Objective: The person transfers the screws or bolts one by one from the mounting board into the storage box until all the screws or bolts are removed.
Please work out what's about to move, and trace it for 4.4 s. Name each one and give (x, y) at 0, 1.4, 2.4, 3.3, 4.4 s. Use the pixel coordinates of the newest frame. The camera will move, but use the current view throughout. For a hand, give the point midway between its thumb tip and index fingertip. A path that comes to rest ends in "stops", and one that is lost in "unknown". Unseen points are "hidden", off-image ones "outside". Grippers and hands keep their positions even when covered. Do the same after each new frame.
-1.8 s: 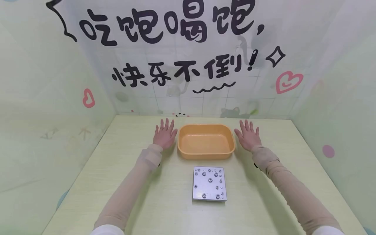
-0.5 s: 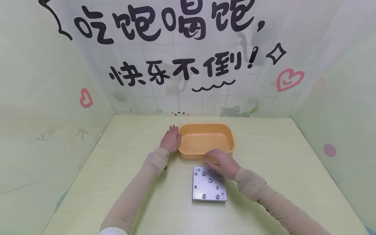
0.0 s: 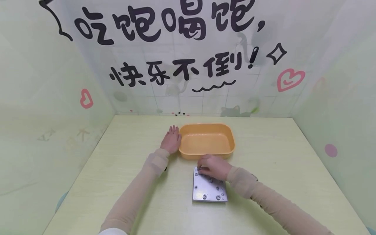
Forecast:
small silver screw: (199, 170) hidden (211, 142) (210, 132) (212, 136)
right hand: (193, 171) (192, 169) (206, 140) (205, 129) (204, 133)

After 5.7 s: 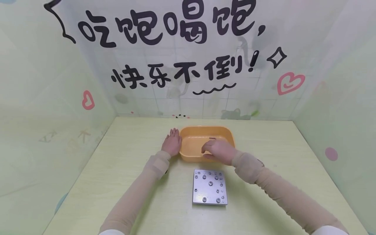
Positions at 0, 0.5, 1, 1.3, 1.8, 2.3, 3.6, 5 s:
small silver screw: (210, 173) (210, 173) (209, 172) (210, 173) (209, 172) (210, 172) (212, 147) (211, 131)
right hand: (198, 155) (198, 172) (203, 175) (204, 174) (203, 173) (204, 172) (207, 145) (206, 128)

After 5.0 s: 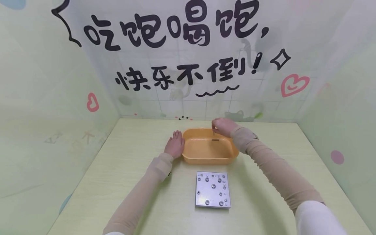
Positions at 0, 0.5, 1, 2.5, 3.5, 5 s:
small silver screw: (214, 133) (207, 142) stops
small silver screw: (223, 176) (223, 176) (223, 176) (223, 176) (224, 176) (225, 167)
right hand: (209, 130) (208, 134) (209, 136) (216, 155) (217, 177) (220, 166)

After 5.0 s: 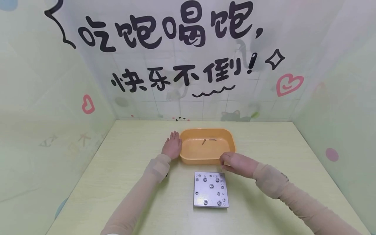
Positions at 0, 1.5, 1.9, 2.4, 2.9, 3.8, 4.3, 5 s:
small silver screw: (223, 167) (217, 130) (215, 131) (213, 143) stops
right hand: (217, 166) (211, 127) (210, 129) (208, 134) (211, 135) (211, 144) (212, 155) (205, 182)

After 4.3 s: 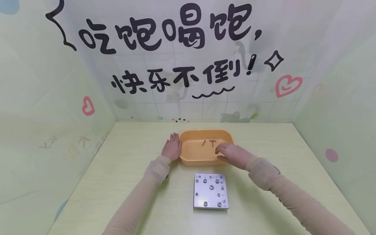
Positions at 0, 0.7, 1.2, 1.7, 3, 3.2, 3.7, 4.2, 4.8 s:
large silver bolt: (211, 187) (211, 187) (211, 186) (211, 186) (213, 178) (214, 170) (216, 145) (215, 138) (215, 134)
right hand: (212, 156) (205, 184) (205, 188) (205, 187) (207, 178) (208, 170) (211, 145) (209, 135) (209, 133)

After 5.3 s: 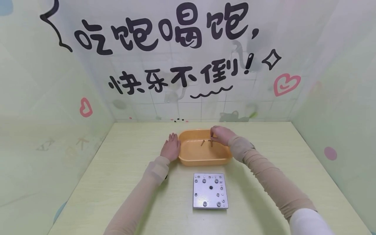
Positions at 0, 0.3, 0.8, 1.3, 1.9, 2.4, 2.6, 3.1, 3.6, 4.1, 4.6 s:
small silver screw: (196, 181) (196, 181) (196, 181) (196, 181) (196, 181) (196, 181) (196, 181) (196, 180) (196, 179) (196, 179) (200, 158)
right hand: (207, 137) (205, 138) (206, 139) (206, 142) (198, 155) (192, 172) (191, 177) (190, 182) (189, 179) (189, 177) (194, 158)

